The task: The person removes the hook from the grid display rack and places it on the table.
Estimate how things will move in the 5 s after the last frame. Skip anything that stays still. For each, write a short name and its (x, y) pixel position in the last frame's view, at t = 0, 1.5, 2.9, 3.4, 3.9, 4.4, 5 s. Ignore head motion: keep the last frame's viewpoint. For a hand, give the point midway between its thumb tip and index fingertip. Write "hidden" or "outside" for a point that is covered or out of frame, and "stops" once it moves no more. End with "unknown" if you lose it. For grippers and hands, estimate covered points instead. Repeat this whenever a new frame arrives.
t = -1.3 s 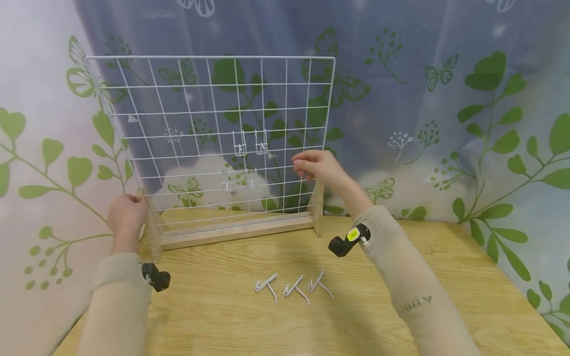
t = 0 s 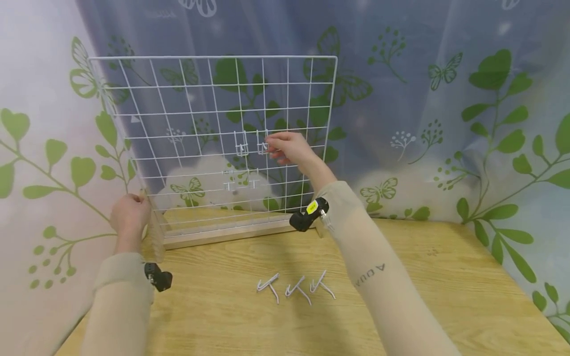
white metal hook: (264, 147) (274, 137) (315, 186) (322, 217) (342, 242) (351, 264) (349, 279)
right hand: (268, 141) (271, 137) (310, 190) (323, 219) (339, 244) (348, 266) (347, 282)

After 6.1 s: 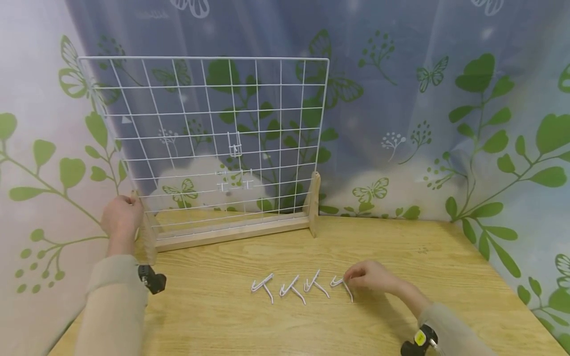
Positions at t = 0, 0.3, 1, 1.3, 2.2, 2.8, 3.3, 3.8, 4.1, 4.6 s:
right hand: (343, 275) (342, 260) (324, 226) (314, 211) (272, 151) (241, 140) (232, 148) (234, 143) (233, 139) (241, 146)

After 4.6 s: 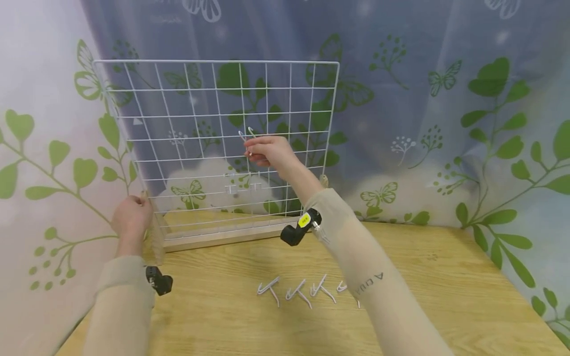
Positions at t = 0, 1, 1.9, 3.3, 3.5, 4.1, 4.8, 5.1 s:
white metal hook: (248, 143) (284, 194) (279, 245) (269, 309) (268, 309) (269, 309) (271, 314) (271, 314)
right hand: (250, 149) (284, 199) (280, 252) (275, 314) (273, 312) (273, 310) (283, 280) (281, 248)

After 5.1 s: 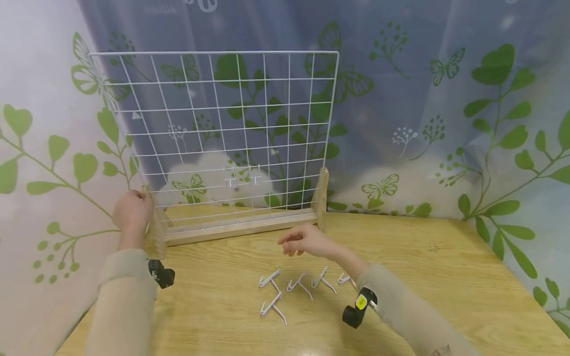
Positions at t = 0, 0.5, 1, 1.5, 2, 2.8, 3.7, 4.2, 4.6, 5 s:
white metal hook: (256, 178) (256, 178) (256, 178) (256, 178) (254, 179) (264, 171) (285, 193) (293, 222) (302, 248) (305, 273)
right hand: (282, 241) (278, 195) (271, 183) (261, 172) (252, 176) (264, 170) (284, 194) (292, 225) (303, 250) (306, 275)

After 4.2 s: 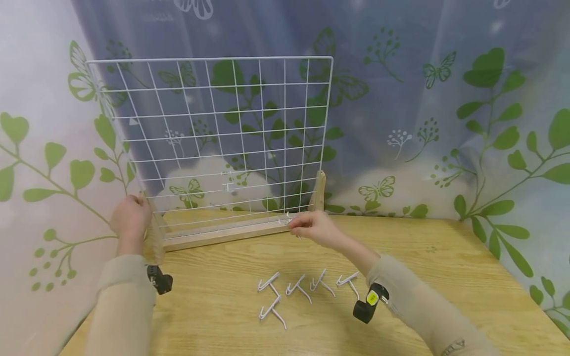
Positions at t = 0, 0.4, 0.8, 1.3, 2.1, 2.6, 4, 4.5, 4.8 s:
white metal hook: (290, 224) (300, 251) (303, 275) (304, 295) (299, 308) stops
right hand: (290, 227) (301, 253) (304, 277) (305, 296) (301, 306) (300, 285) (260, 189) (246, 177) (240, 176)

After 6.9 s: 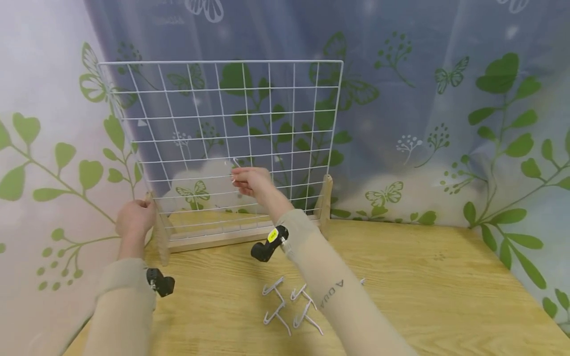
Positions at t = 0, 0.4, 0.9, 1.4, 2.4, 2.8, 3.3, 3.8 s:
white metal hook: (234, 175) (255, 170) (283, 178) (303, 204) (335, 263) (333, 291) (332, 305) hidden
right hand: (236, 174) (256, 169) (284, 179) (301, 206) (334, 264) (334, 291) (333, 306) unknown

